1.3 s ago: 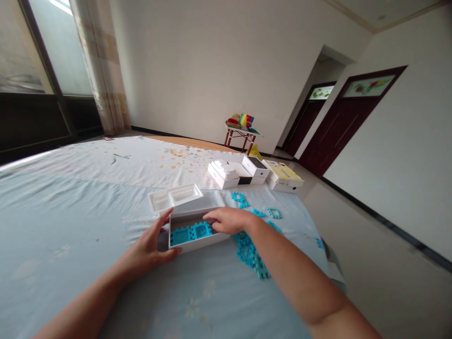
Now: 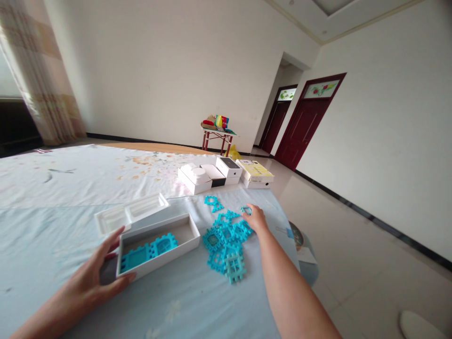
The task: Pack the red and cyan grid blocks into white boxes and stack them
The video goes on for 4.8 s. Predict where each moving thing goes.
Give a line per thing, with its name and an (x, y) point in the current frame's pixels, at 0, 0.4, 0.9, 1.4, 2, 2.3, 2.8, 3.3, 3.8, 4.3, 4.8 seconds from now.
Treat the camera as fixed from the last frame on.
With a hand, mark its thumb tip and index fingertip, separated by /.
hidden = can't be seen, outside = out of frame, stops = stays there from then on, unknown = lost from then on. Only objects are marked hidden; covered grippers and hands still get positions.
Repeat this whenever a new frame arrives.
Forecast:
pale cyan square frame block: (246, 211) (228, 199) (205, 198) (209, 195) (240, 227) (246, 224) (245, 225) (240, 226) (142, 249) (135, 254) (138, 254)
cyan square frame block: (211, 202) (211, 202) (209, 202) (213, 198) (241, 229) (246, 226) (245, 227) (241, 228) (143, 253) (133, 258) hidden
left hand: (131, 264)/(122, 230) (129, 269)/(123, 231) (128, 271)/(122, 232) (130, 271)/(123, 231) (132, 268)/(124, 231) (131, 268)/(124, 232) (131, 266)/(124, 231) (130, 271)/(124, 231) (128, 279)/(123, 233) stops
right hand: (244, 214)/(247, 205) (227, 203)/(232, 193) (204, 202)/(211, 197) (211, 202)/(212, 188) (243, 235)/(234, 216) (246, 229)/(241, 213) (242, 235)/(237, 213) (240, 235)/(232, 214) (157, 259)/(116, 247) (145, 268)/(112, 248) (158, 240)/(148, 234)

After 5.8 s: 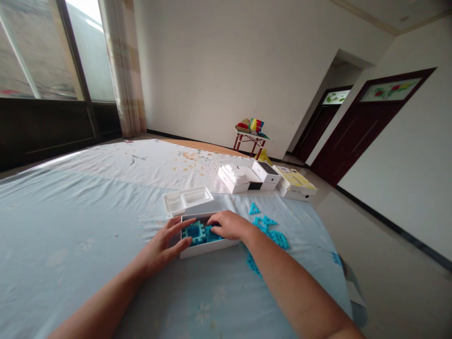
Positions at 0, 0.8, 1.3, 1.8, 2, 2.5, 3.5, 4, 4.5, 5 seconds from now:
stack of cyan window grid blocks: hidden hidden hidden hidden (277, 225) (283, 226) (283, 222) (271, 220) (277, 215) (264, 219)
left hand: (189, 237)/(194, 220) (188, 236)/(192, 216) (189, 232)/(188, 213) stops
right hand: (212, 230)/(204, 228) (259, 221)/(255, 213) (255, 284)/(248, 243) (250, 222)/(250, 209) (273, 209)/(273, 204) (280, 232)/(277, 216) (280, 228)/(281, 216) (267, 230)/(266, 208) (270, 223)/(273, 205) (259, 223)/(263, 209)

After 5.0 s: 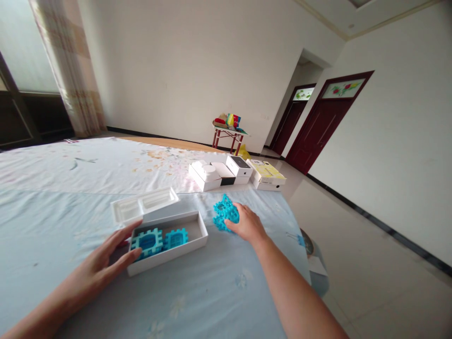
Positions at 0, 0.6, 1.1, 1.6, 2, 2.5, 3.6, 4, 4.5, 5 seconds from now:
stack of cyan window grid blocks: (232, 216) (227, 221) (182, 225) (168, 236) (169, 242) (167, 241) (174, 242) stops
left hand: (138, 249)/(141, 223) (137, 250)/(141, 223) (137, 251)/(142, 223) (137, 251)/(142, 224) (137, 251)/(142, 224) (138, 251)/(143, 224) (138, 251)/(143, 224) (136, 251)/(143, 224) (135, 252)/(144, 224) (151, 271)/(169, 247)
right hand: (228, 221)/(233, 205) (227, 229)/(227, 211) (189, 240)/(173, 216) (178, 251)/(163, 225) (180, 241)/(171, 230) (178, 257)/(169, 226) (192, 246)/(187, 232) (196, 239)/(191, 238) (231, 202)/(228, 198) (235, 228)/(236, 215)

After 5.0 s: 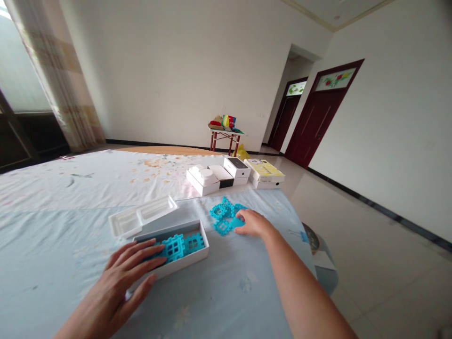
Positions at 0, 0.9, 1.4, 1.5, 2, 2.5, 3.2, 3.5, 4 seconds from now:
solid cyan square block: (238, 223) (221, 226) (213, 218) (199, 226) (192, 242) stops
bunch of cyan grid blocks: (221, 212) (221, 212) (221, 212) (221, 212) (221, 212) (221, 212) (221, 212) (214, 212) (238, 208)
left hand: (153, 283)/(169, 257) (105, 251)/(123, 240) (113, 253)/(129, 243) (119, 255)/(134, 244) (139, 261)/(143, 243) (138, 261)/(144, 242) (143, 264)/(149, 245) stops
right hand: (236, 231)/(236, 218) (218, 237)/(222, 217) (216, 230)/(207, 204) (207, 238)/(192, 214) (199, 251)/(182, 237) (200, 253)/(184, 236) (212, 208)/(207, 202) (212, 221)/(210, 208) (241, 211)/(239, 196)

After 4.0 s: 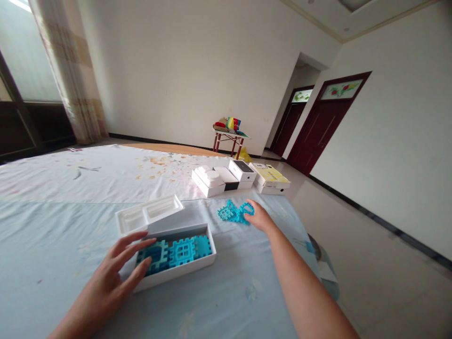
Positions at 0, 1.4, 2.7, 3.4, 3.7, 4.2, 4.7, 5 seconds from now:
bunch of cyan grid blocks: (244, 212) (233, 210) (226, 232) (219, 222) (198, 238) (200, 242) stops
left hand: (149, 262)/(157, 243) (150, 262)/(158, 243) (150, 262)/(157, 243) (174, 290)/(193, 261) (173, 289)/(191, 261) (174, 288)/(192, 261) stops
right hand: (247, 215)/(245, 199) (236, 215)/(231, 196) (229, 246)/(220, 223) (219, 237)/(215, 207) (203, 256)/(196, 216) (205, 262)/(194, 227) (200, 258)/(192, 233) (198, 260)/(191, 233)

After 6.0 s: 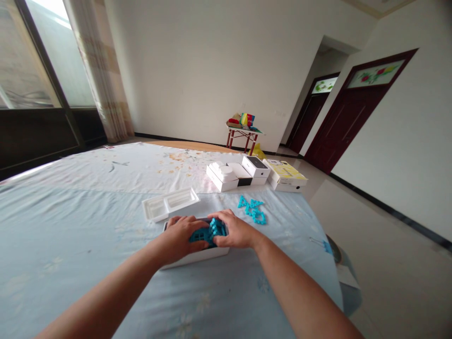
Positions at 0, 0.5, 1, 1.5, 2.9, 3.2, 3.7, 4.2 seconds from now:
cyan square frame block: (259, 218) (259, 218) (259, 218) (259, 218) (251, 209) (249, 211) (240, 211) (240, 228)
left hand: (207, 243)/(210, 230) (204, 243)/(207, 230) (202, 243)/(207, 231) (192, 235)/(196, 218) (154, 226)/(159, 223) stops
right hand: (216, 243)/(207, 218) (212, 250)/(204, 219) (210, 244)/(205, 222) (213, 236)/(211, 211) (246, 212)/(251, 202) (245, 217)/(250, 205) (241, 217)/(240, 210) (240, 216)/(239, 210)

